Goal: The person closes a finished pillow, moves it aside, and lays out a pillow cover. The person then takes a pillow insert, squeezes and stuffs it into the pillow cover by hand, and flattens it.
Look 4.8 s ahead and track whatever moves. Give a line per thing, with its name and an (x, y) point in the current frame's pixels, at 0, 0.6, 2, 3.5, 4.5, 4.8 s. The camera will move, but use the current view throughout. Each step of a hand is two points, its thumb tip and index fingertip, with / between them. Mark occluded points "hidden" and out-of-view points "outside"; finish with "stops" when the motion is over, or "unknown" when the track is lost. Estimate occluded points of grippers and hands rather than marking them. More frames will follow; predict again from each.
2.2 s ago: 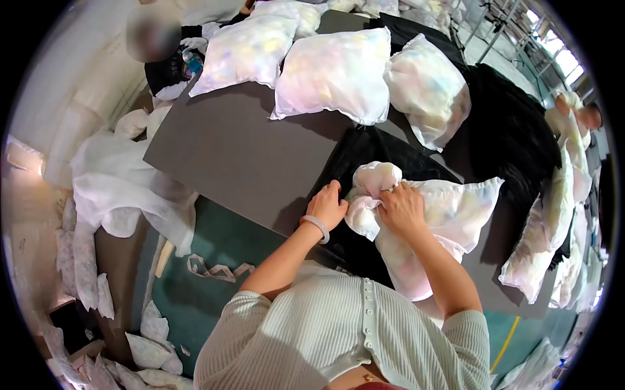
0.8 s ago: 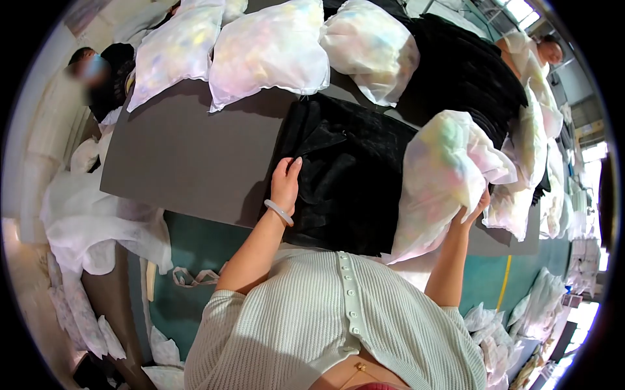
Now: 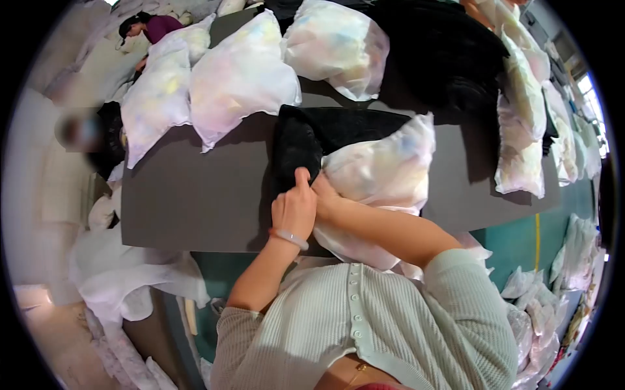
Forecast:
white pillow insert with pastel filling: (376, 185) (380, 184) (371, 178) (357, 145) (364, 192) (378, 186)
black plush pillow cover: (308, 161) (320, 151) (281, 166) (272, 150) (309, 154) (306, 155)
left hand: (312, 189)/(304, 177) (340, 164)/(338, 157) (312, 150)/(311, 142) (307, 132)/(305, 128) (335, 149)/(331, 144) (339, 187)/(332, 150)
right hand: (303, 201)/(304, 197) (326, 191)/(322, 182) (333, 166)/(322, 156) (316, 189)/(307, 189) (318, 189)/(321, 186) (360, 154)/(355, 134)

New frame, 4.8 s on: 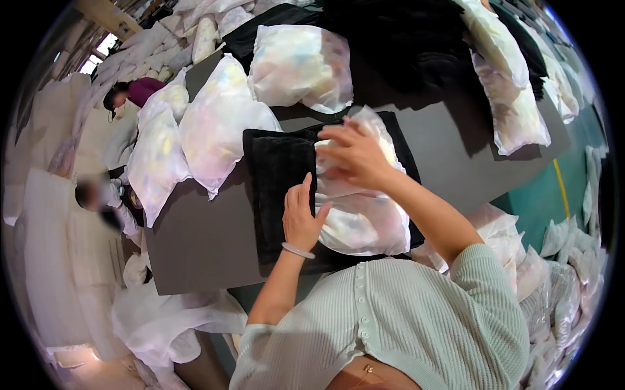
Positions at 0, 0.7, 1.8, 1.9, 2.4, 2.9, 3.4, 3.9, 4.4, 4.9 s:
white pillow insert with pastel filling: (361, 195) (342, 198) (253, 190) (244, 193) (245, 228) (280, 231) (288, 226) (282, 219) (285, 205) (286, 218)
black plush pillow cover: (288, 185) (311, 249) (323, 214) (320, 213) (309, 225) (322, 218) (327, 224) (321, 220) (319, 226) (322, 226)
left hand: (328, 205)/(310, 174) (310, 160)/(298, 128) (229, 194)/(226, 183) (220, 196)/(217, 187) (216, 229)/(214, 225) (276, 230)/(277, 224) (284, 208)/(284, 198) (272, 202)/(270, 192) (277, 177)/(275, 173) (291, 212)/(285, 202)
right hand: (337, 170)/(324, 153) (370, 201)/(377, 163) (282, 170)/(286, 166) (276, 176)/(281, 167) (282, 194)/(282, 196) (274, 181)/(282, 184) (315, 196)/(314, 185) (303, 188)/(300, 196) (307, 197)/(316, 199) (313, 194)/(318, 191)

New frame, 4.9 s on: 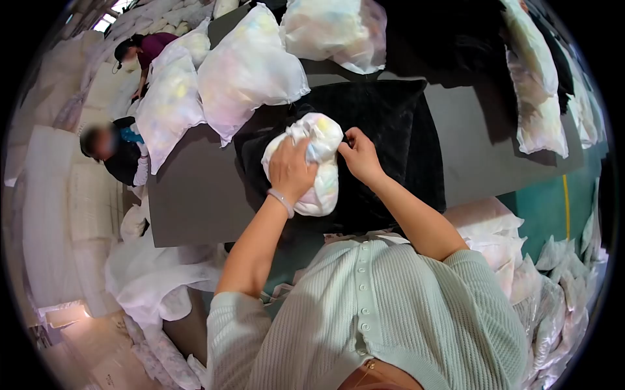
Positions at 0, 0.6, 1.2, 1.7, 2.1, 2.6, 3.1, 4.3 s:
white pillow insert with pastel filling: (308, 164) (304, 183) (296, 186) (287, 159) (314, 180) (274, 156) (273, 164) (281, 147)
black plush pillow cover: (342, 180) (309, 165) (294, 160) (280, 183) (279, 170) (279, 164) (283, 162) (290, 176)
left hand: (313, 159)/(308, 147) (311, 175)/(303, 172) (294, 149)/(293, 139) (293, 163)/(286, 143) (305, 160)/(307, 154) (296, 175)/(296, 163) (293, 154)/(292, 137) (314, 172)/(312, 166)
right hand: (338, 144)/(343, 143) (321, 160)/(323, 144) (302, 180)/(312, 172) (300, 118)/(298, 114) (291, 137)/(287, 132) (270, 142)/(280, 144) (282, 127)/(289, 130) (305, 131)/(313, 134)

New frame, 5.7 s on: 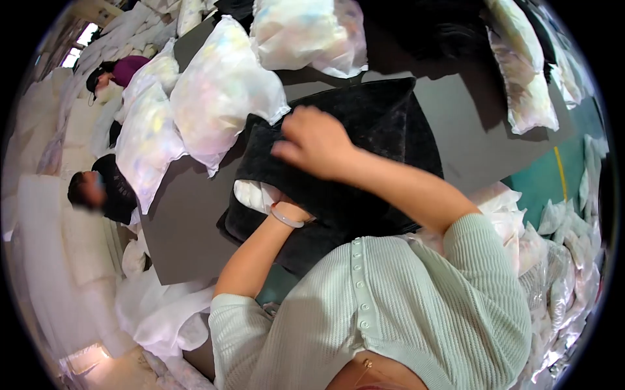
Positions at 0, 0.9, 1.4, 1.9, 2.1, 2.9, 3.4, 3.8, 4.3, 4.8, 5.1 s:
white pillow insert with pastel filling: (257, 195) (254, 221) (250, 211) (245, 227) hidden hidden hidden hidden (248, 208) stops
black plush pillow cover: (298, 190) (304, 204) (292, 208) (281, 227) (274, 225) (271, 211) (260, 214) (273, 205) (273, 207) (286, 206) (291, 199)
left hand: (332, 184)/(328, 150) (327, 190)/(327, 169) (286, 215)/(282, 200) (256, 226)/(248, 233) (248, 221)/(247, 229) (291, 198)/(291, 198) (223, 195)/(227, 197) (240, 172)/(239, 174) (235, 179)/(232, 181) (233, 173)/(232, 173) (226, 176)/(228, 174)
right hand: (279, 152)/(293, 136) (319, 152)/(329, 136) (343, 152)/(350, 150) (267, 210)/(240, 200) (288, 222)/(272, 215) (247, 220)/(254, 213) (274, 204)/(284, 199) (269, 203)/(281, 198) (272, 204)/(281, 199) (224, 158)/(230, 152) (228, 158)/(231, 153)

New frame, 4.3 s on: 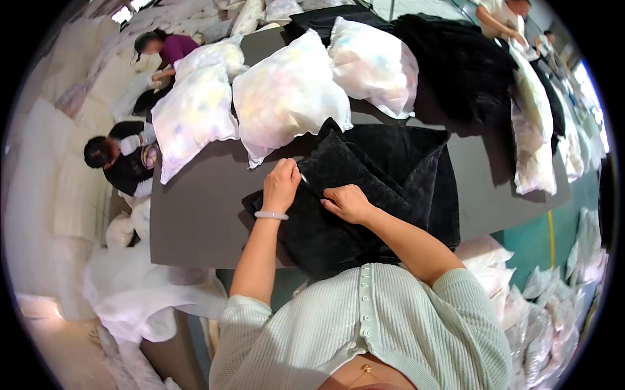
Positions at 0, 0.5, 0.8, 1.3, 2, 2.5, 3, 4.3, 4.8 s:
black plush pillow cover: (324, 205) (329, 209) (335, 205) (338, 212) (333, 210) stops
left hand: (297, 169)/(294, 169) (291, 165)/(289, 165) (289, 163)/(288, 163) (291, 170)/(290, 168) (291, 169)/(290, 172) (295, 176)/(292, 177) (336, 205)/(335, 207) (332, 221)/(330, 220) (352, 233)/(348, 232)
right hand: (324, 202)/(330, 200) (300, 144)/(305, 141) (285, 152)/(288, 149) (294, 159)/(297, 157) (295, 171)/(301, 170) (288, 173)/(296, 168) (296, 158)/(302, 153) (346, 240)/(359, 232) (364, 224)/(367, 223)

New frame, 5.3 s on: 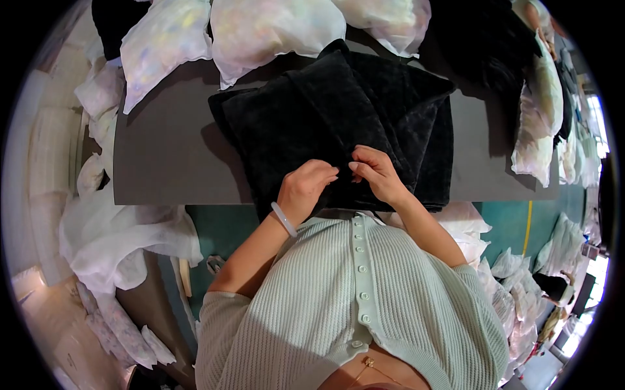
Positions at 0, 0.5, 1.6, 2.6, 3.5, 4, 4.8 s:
black plush pillow cover: (311, 136) (309, 139) (312, 148) (315, 140) (309, 100) (370, 123) (407, 126)
left hand: (332, 177)/(332, 172) (328, 175)/(327, 160) (344, 194)/(344, 192) (237, 177)/(230, 171) (207, 92)/(189, 90) (275, 136)/(278, 135) (348, 106)/(332, 81)
right hand: (351, 164)/(355, 168) (336, 159)/(348, 155) (294, 97)/(305, 100) (381, 146)/(395, 141) (389, 106)/(400, 77) (445, 144)/(433, 147) (459, 139)/(469, 126)

